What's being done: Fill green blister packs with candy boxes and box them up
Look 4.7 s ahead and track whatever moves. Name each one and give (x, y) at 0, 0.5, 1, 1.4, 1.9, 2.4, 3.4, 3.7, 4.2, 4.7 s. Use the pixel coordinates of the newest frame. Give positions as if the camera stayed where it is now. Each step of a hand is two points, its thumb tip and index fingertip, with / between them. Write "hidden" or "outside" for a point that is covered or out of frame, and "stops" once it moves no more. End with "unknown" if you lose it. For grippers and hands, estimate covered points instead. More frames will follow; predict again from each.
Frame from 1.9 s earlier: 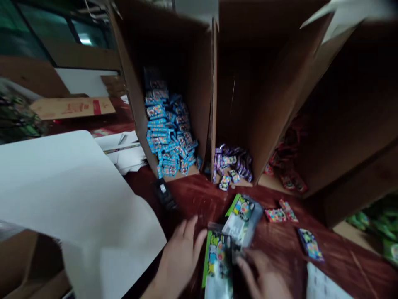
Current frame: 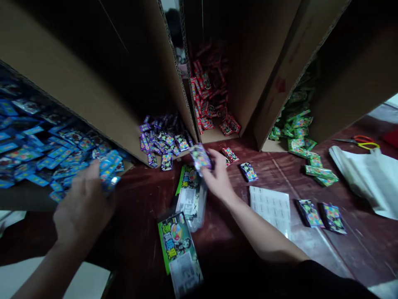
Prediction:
green blister pack: (179, 253) (179, 253) (179, 253) (179, 253) (179, 253) (186, 254) (201, 263) (200, 261) (205, 267) (211, 257)
blue candy packet: (109, 169) (250, 204) (243, 187) (247, 191) (247, 236) (250, 241) (250, 241) (250, 241) (242, 239) (240, 253)
purple candy packet: (200, 157) (268, 178) (272, 180) (278, 182) (265, 236) (274, 249) (268, 243) (267, 242) (257, 246) (251, 253)
stack of purple candy packets: (202, 163) (267, 187) (269, 191) (270, 187) stops
blue candy packet: hidden (241, 193) (239, 189) (237, 186) (236, 182) stops
left hand: (121, 185)/(98, 157) (233, 197)/(252, 210) (231, 203)/(243, 189) (244, 198)/(252, 184) (244, 255)/(249, 228) (207, 282)/(232, 242) (259, 234)/(263, 213) (198, 289)/(215, 240) (217, 284)/(208, 241) (220, 277)/(219, 236)
right hand: (202, 167)/(208, 151) (273, 184)/(270, 176) (269, 184)/(263, 168) (273, 193)/(267, 171) (262, 261)/(259, 211) (280, 271)/(277, 252) (276, 197)/(270, 186) (275, 274)/(260, 212) (249, 261)/(243, 229) (260, 294)/(241, 234)

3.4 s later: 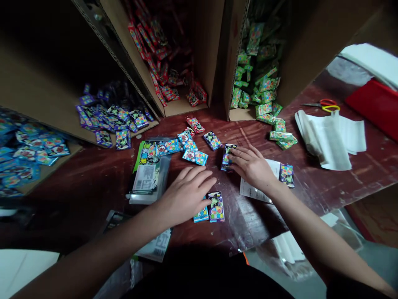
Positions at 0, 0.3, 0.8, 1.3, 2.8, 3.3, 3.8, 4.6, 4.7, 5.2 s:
green blister pack: (140, 236) (145, 234) (153, 237) (162, 228) (172, 213) stops
blue candy packet: (201, 212) (201, 212) (192, 207) (191, 220) hidden hidden hidden hidden hidden hidden
purple candy packet: (216, 207) (216, 206) (208, 211) (203, 217) hidden hidden hidden hidden hidden hidden
red candy packet: hidden hidden hidden hidden hidden hidden hidden (211, 177) (212, 175) (236, 215)
green candy box: (281, 136) (281, 136) (281, 136) (281, 136) (281, 136) (278, 132) (261, 141) (239, 198) (241, 200) (254, 217)
left hand: (209, 200)/(215, 181) (151, 256)/(169, 212) (172, 248)/(164, 214) (176, 242)/(176, 208) (185, 114)/(188, 104) unknown
right hand: (232, 165)/(228, 155) (221, 231)/(211, 180) (202, 225)/(194, 198) (207, 249)/(194, 203) (251, 157)/(253, 140) (274, 145)/(282, 125) (261, 148)/(260, 137) (238, 217)/(237, 190) (243, 212)/(237, 181) (253, 232)/(248, 199)

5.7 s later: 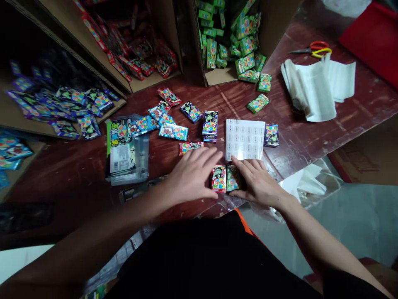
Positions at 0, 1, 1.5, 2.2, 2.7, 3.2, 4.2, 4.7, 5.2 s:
green blister pack: (146, 190) (160, 200) (166, 197) (166, 189) (187, 188) (177, 190) (170, 181) (211, 185) (213, 179)
red candy packet: (218, 179) (197, 196) hidden hidden hidden hidden hidden hidden hidden
green candy box: (234, 178) (201, 197) (197, 191) (197, 181) (197, 156) hidden hidden hidden hidden
left hand: (217, 189)/(220, 153) (183, 209)/(181, 180) (188, 207)/(188, 178) (192, 199)/(185, 168) (189, 172)/(185, 156) (173, 169)/(174, 166) (172, 169)/(171, 169) (233, 169)/(234, 166) (230, 166)/(232, 164)
right hand: (232, 193)/(233, 156) (201, 206)/(190, 182) (210, 204)/(196, 181) (210, 194)/(197, 168) (206, 168)/(202, 154) (196, 173)/(198, 164) (189, 168)/(187, 166) (232, 116)/(229, 115) (236, 130)/(235, 130)

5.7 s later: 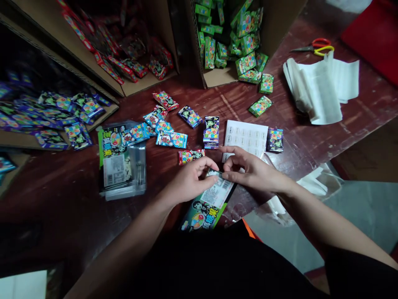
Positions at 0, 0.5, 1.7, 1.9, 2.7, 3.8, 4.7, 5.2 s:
green blister pack: (209, 204) (198, 212) (177, 224) (173, 229) (160, 240) (136, 227) (49, 264) (49, 264)
green blister pack: (116, 158) (116, 158) (116, 158) (116, 158) (116, 158) (116, 158) (122, 225) (155, 231)
left hand: (219, 179)/(218, 173) (208, 188)/(205, 178) (168, 212)/(162, 194) (149, 208)/(149, 206) (146, 225)/(147, 217) (157, 247)/(103, 221) (83, 217)/(96, 196) (155, 218)/(163, 210)
right hand: (224, 177)/(218, 153) (214, 181)/(212, 158) (184, 198)/(191, 164) (177, 203)/(181, 168) (161, 209)/(166, 163) (123, 210)/(128, 203) (149, 262)/(110, 276) (155, 209)/(164, 205)

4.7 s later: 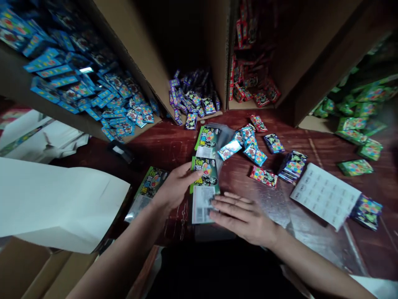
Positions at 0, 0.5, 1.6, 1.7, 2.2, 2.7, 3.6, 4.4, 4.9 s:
green blister pack: (205, 189) (229, 209) (239, 199) (239, 199) (239, 199) (239, 199) (239, 199) (239, 199) (246, 202)
blue candy packet: (255, 155) (255, 155) (255, 155) (255, 155) (255, 155) (255, 155) (273, 207) (281, 222) (295, 224)
purple candy packet: (274, 144) (274, 144) (274, 144) (274, 144) (274, 144) (274, 144) (306, 218) (308, 235) (318, 242)
left hand: (203, 169)/(202, 160) (239, 199)/(242, 198) (208, 162)/(206, 147) (197, 140)/(199, 129) (156, 116)/(140, 107) (240, 148)/(245, 140) (280, 215)/(288, 199) (283, 237)/(299, 202) (241, 204)/(275, 220)
right hand: (225, 228)/(211, 215) (249, 193)/(253, 194) (265, 182)/(264, 177) (263, 171)/(265, 163) (265, 158)/(273, 140) (283, 145)/(276, 123) (299, 233)/(310, 194) (294, 252)/(309, 211) (297, 246)/(330, 222)

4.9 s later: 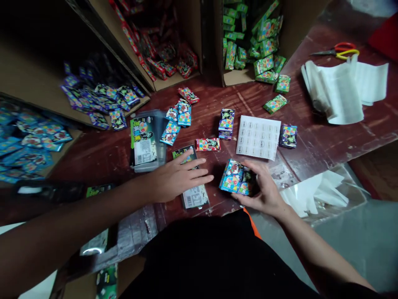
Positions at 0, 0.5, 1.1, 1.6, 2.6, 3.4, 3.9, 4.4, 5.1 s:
green blister pack: (190, 179) (198, 180) (197, 184) (196, 182) (203, 173) (196, 168) (196, 168) (196, 168) (200, 175)
red candy packet: (208, 145) (208, 145) (208, 145) (208, 145) (208, 145) (206, 150) (237, 174) (241, 175) (231, 170)
green candy box: (275, 104) (275, 104) (275, 104) (275, 104) (275, 104) (283, 100) (254, 177) (258, 178) (244, 175)
blue candy packet: (231, 176) (232, 183) (225, 187) hidden hidden hidden hidden hidden hidden
purple candy packet: (246, 182) (244, 189) (230, 187) (230, 182) (227, 171) hidden hidden hidden hidden
left hand: (184, 183)/(214, 182) (205, 194)/(207, 163) (210, 201)/(212, 170) (207, 199)/(207, 167) (211, 189)/(208, 159) (189, 148)/(219, 141) (239, 184)/(242, 159) (247, 188)/(252, 152) (206, 190)/(210, 162)
right hand: (236, 193)/(246, 162) (236, 199)/(236, 174) (238, 200)/(230, 177) (237, 193)/(233, 172) (230, 197)/(228, 170) (274, 109)/(281, 91) (253, 197)/(262, 162) (250, 194)/(262, 154) (237, 185)/(238, 161)

